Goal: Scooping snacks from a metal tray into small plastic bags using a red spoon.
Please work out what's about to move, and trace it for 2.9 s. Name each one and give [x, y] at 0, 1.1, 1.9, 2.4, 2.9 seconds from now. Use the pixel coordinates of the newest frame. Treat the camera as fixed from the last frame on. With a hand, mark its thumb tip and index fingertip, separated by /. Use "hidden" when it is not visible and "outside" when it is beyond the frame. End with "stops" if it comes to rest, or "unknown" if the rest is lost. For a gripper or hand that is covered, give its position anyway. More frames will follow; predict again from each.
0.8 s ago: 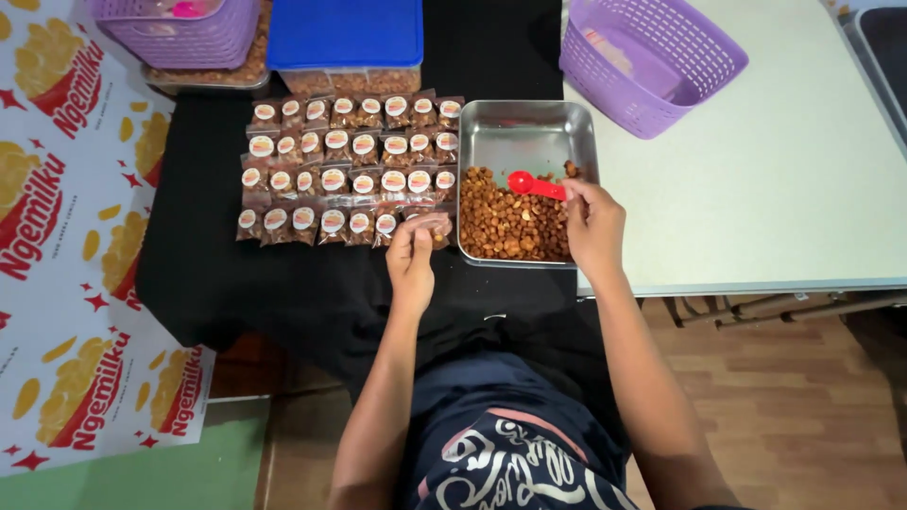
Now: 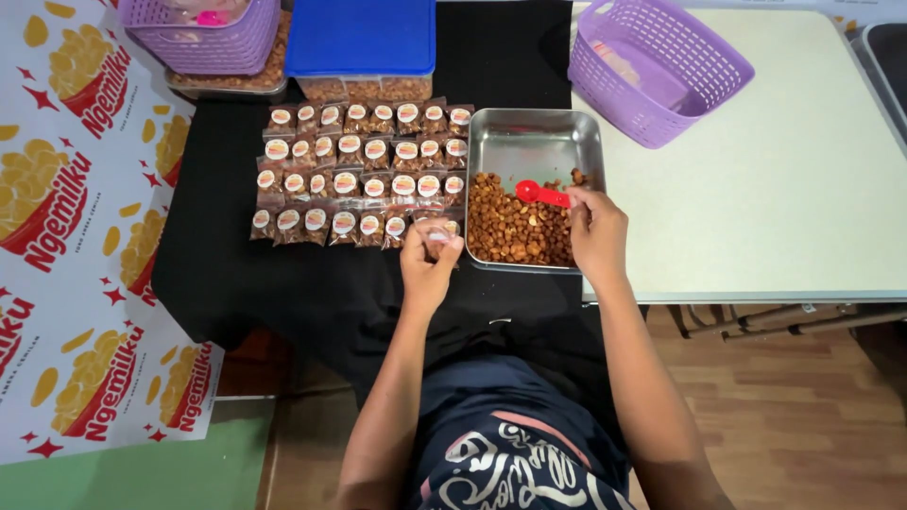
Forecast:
red plastic spoon: [541, 194] [540, 195] [538, 193] [541, 164] [504, 177]
left hand: [460, 238]/[447, 231] [461, 237]/[442, 206] [470, 245]/[446, 210] [469, 246]/[446, 209] [466, 239]/[451, 205]
right hand: [581, 203]/[568, 190] [576, 205]/[563, 191] [574, 206]/[561, 191] [575, 170]/[565, 158] [542, 167]/[523, 170]

